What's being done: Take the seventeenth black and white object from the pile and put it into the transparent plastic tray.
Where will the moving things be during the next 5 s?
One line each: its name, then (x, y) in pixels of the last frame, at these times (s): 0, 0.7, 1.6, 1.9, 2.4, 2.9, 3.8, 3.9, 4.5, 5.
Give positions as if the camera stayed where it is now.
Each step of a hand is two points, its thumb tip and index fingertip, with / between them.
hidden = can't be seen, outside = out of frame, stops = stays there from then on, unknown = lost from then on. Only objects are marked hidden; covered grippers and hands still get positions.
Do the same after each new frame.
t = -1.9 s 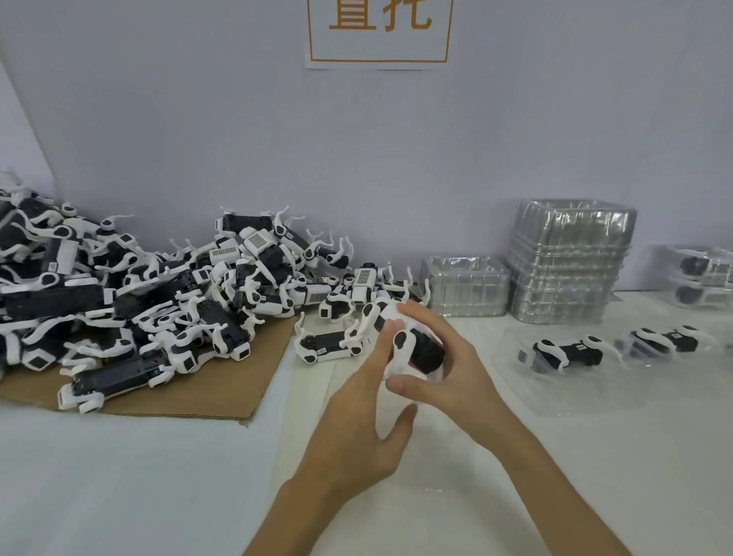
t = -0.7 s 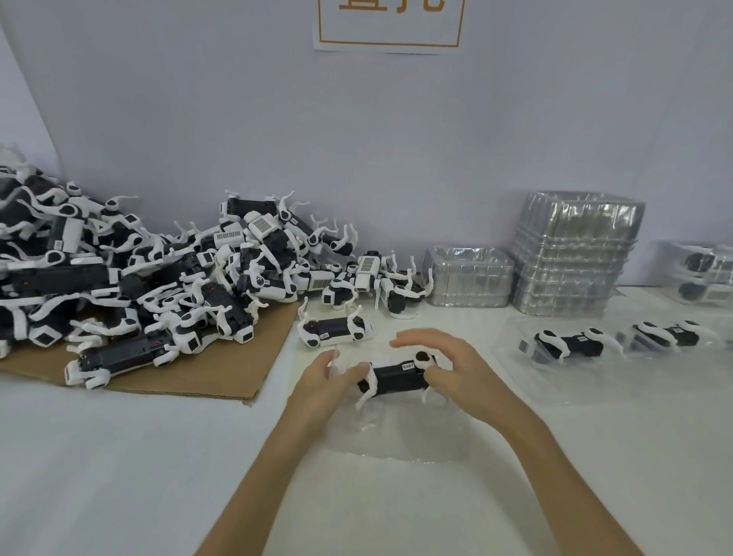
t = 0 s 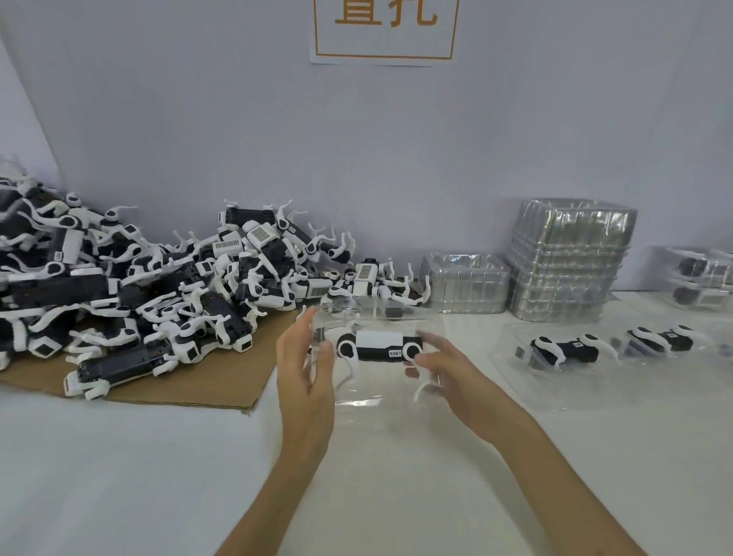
black and white robot dog toy: (378, 347) (380, 342) (401, 360) (456, 372) (505, 351) (552, 346) (561, 344) stops
clear plastic tray: (376, 358) (382, 355) (405, 378) (461, 394) (510, 372) (550, 367) (565, 367) stops
short stack of clear plastic trays: (465, 282) (465, 282) (465, 282) (465, 282) (465, 282) (465, 282) (465, 282) (465, 282) (459, 283) (468, 267)
left hand: (327, 340)/(320, 305) (373, 365)/(314, 317) (361, 366)/(357, 349) (364, 375)/(386, 378) (372, 387)/(386, 383) (371, 385)/(383, 380) (382, 396)/(397, 396) (386, 400)/(400, 400) stops
right hand: (412, 362)/(407, 337) (410, 348)/(431, 322) (438, 349)/(453, 311) (393, 389)/(370, 368) (463, 374)/(435, 353) (512, 365)/(488, 348) (498, 347)/(479, 334) (469, 338)/(458, 319) (453, 290)/(464, 270) (467, 275)/(470, 261)

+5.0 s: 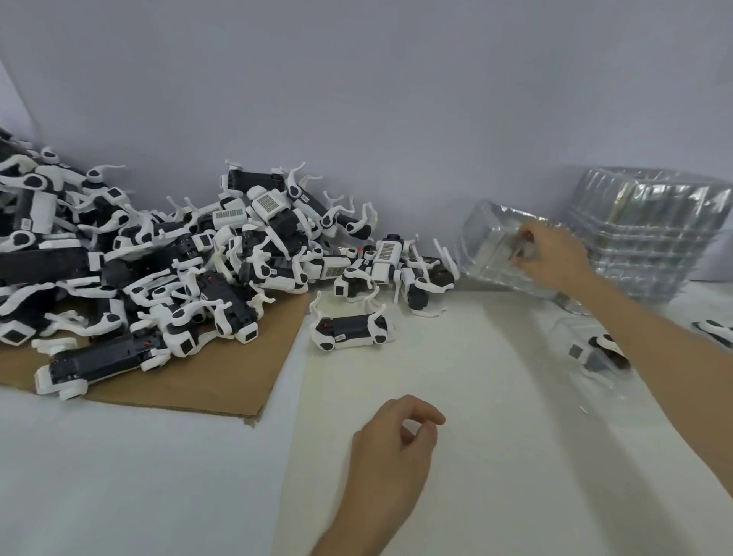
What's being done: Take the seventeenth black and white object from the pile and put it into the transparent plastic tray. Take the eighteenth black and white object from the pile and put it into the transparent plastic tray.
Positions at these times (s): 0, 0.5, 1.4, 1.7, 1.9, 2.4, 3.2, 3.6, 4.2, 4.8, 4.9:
short stack of clear plastic trays: (515, 250) (468, 319) (440, 343) (561, 300) (659, 279) (517, 279) (546, 273) (411, 372) (434, 393) (471, 457) (473, 467)
short stack of clear plastic trays: hidden hidden hidden (425, 359) (414, 357) (378, 390) (377, 385) hidden hidden hidden hidden
left hand: (426, 421)/(445, 426) (445, 387)/(434, 364) (425, 387)/(439, 373) (395, 380)/(402, 380) (378, 378)/(382, 368) (307, 396)/(304, 390) (303, 390)/(308, 377) (309, 362)/(364, 349) (343, 373)/(371, 374) (464, 257)/(450, 263) (446, 337)/(428, 328)
right hand: (513, 260)/(518, 243) (477, 317)/(490, 286) (446, 410)/(476, 311) (518, 357)/(589, 277) (571, 329)/(692, 278) (483, 351)/(546, 299) (519, 330)/(577, 250) (394, 382)/(383, 303) (422, 344)/(408, 303) (526, 233)/(508, 206) (470, 341)/(473, 320)

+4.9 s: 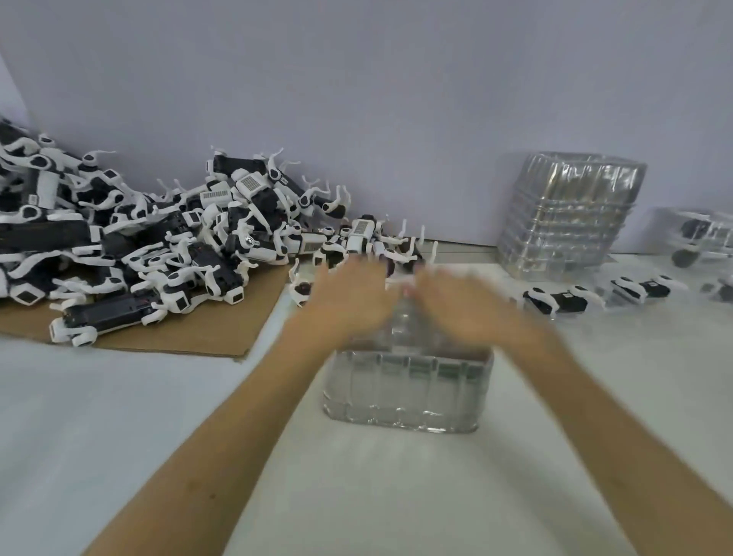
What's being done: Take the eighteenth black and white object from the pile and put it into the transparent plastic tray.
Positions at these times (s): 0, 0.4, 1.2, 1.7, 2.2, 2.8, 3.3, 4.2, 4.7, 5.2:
short stack of clear plastic trays: (408, 367) (405, 364) (399, 316) (375, 301) (384, 303) (381, 305) (380, 306) (380, 308) (328, 302) (338, 295)
left hand: (394, 279)/(382, 276) (365, 294)/(368, 279) (316, 313)/(330, 327) (370, 321)/(379, 312) (371, 318)/(387, 308) (375, 338)/(390, 326) (380, 339)/(395, 323) (372, 324)/(380, 304) (308, 320)/(311, 309) (328, 323)/(335, 301)
right hand: (411, 280)/(419, 270) (404, 295)/(399, 304) (391, 313)/(405, 304) (403, 303)/(411, 288) (422, 293)/(414, 284) (418, 300)/(412, 290) (418, 300)/(413, 289) (418, 296)/(418, 285) (543, 254)/(551, 257) (386, 306)/(380, 283)

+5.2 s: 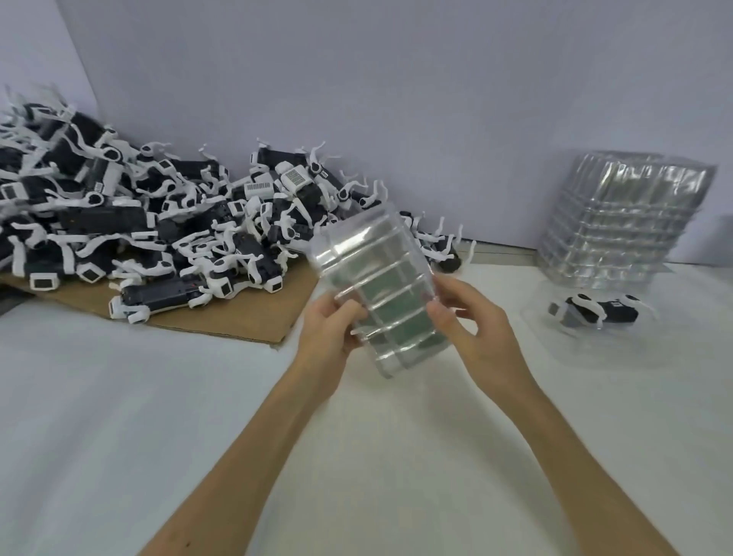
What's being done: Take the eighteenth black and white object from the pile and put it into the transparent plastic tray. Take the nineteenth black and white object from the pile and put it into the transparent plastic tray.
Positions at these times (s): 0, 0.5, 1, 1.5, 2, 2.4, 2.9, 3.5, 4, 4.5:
short stack of clear plastic trays: (380, 289) (408, 295) (412, 296) (414, 299) (516, 262) (566, 259) (633, 252) (568, 272) (454, 302) (452, 310)
short stack of clear plastic trays: hidden hidden hidden hidden (384, 295) (411, 315) (512, 296) (536, 253) stops
left hand: (366, 316)/(374, 295) (396, 306)/(407, 295) (393, 305)/(406, 294) (391, 309)/(406, 299) (343, 291)/(348, 289) (353, 301)/(374, 309) (456, 316)/(453, 296) (462, 307)/(477, 297) (438, 315)/(461, 303) (440, 324)/(464, 305)
right hand: (427, 303)/(421, 279) (442, 310)/(438, 306) (449, 310)/(462, 314) (467, 300)/(472, 313) (562, 270)/(536, 259) (601, 260)/(584, 253) (646, 260)/(651, 276) (587, 263)/(588, 274) (474, 294)/(462, 298) (482, 297)/(462, 296)

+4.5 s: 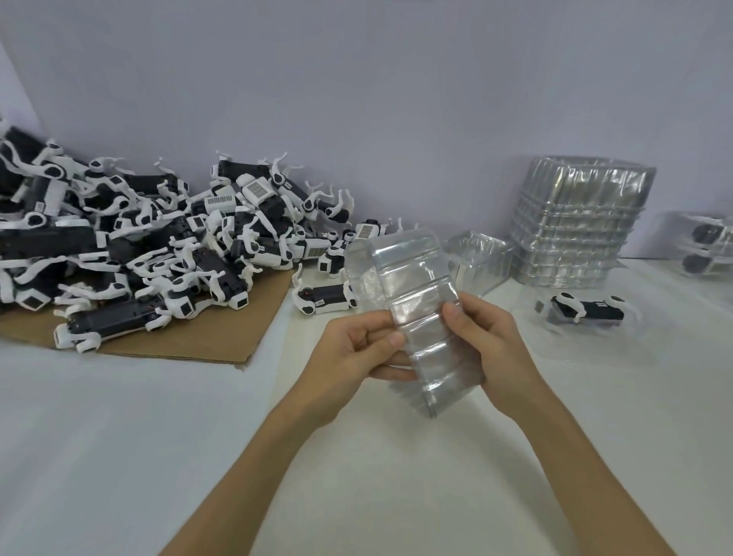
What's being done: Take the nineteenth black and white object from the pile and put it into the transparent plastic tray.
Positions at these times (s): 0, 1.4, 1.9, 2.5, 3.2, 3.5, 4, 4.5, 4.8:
left hand: (404, 334)/(426, 314) (404, 333)/(413, 306) (405, 332)/(413, 313) (396, 327)/(413, 313) (403, 331)/(429, 320) (404, 335)/(427, 323) (407, 334)/(416, 323) (411, 340)/(427, 327) (394, 338)/(408, 324)
right hand: (443, 305)/(424, 304) (398, 355)/(424, 281) (401, 342)/(442, 264) (409, 334)/(429, 280) (438, 304)/(424, 308) (439, 308)/(424, 312) (400, 355)/(435, 266) (409, 348)/(444, 261) (461, 320)/(499, 246)

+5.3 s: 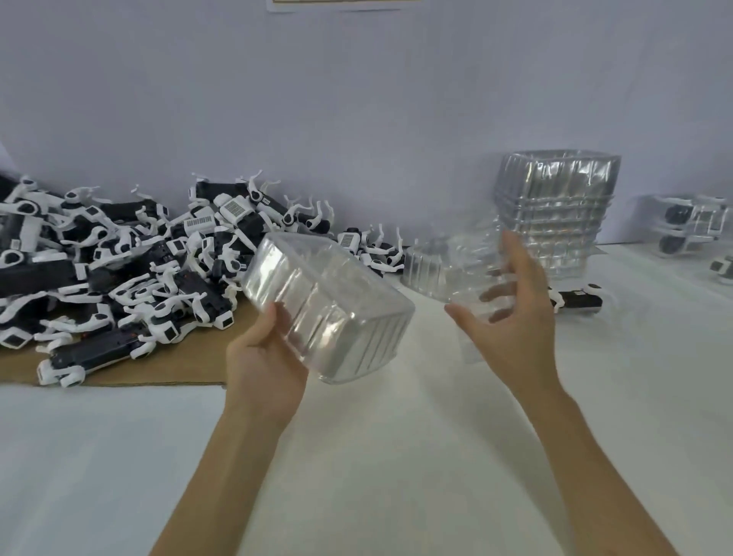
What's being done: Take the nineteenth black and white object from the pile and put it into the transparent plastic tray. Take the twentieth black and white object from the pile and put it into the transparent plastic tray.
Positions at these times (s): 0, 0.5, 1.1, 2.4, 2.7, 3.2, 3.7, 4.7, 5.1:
short stack of clear plastic trays: (329, 306) (289, 295) (340, 317) (447, 250) (442, 247) (451, 246) stops
clear plastic tray: (481, 287) (409, 343) (449, 377) (449, 377) (449, 377) (433, 359) (362, 315) (307, 309) (354, 360)
clear plastic tray: hidden hidden hidden hidden hidden hidden hidden (438, 289) (456, 200)
left hand: (283, 304)/(288, 297) (240, 308)/(259, 285) (280, 330)/(292, 320) (370, 388)/(394, 354) (372, 380)/(349, 317) (358, 385)/(356, 340) (356, 341)/(363, 332) (286, 321)/(297, 317) (297, 346)/(300, 347)
right hand: (443, 308)/(502, 231) (416, 326)/(408, 314) (373, 302)/(379, 275) (476, 230)/(473, 230) (449, 267)/(419, 258) (397, 382)/(394, 340) (365, 332)/(366, 291) (452, 280)/(451, 256) (450, 221)/(479, 162)

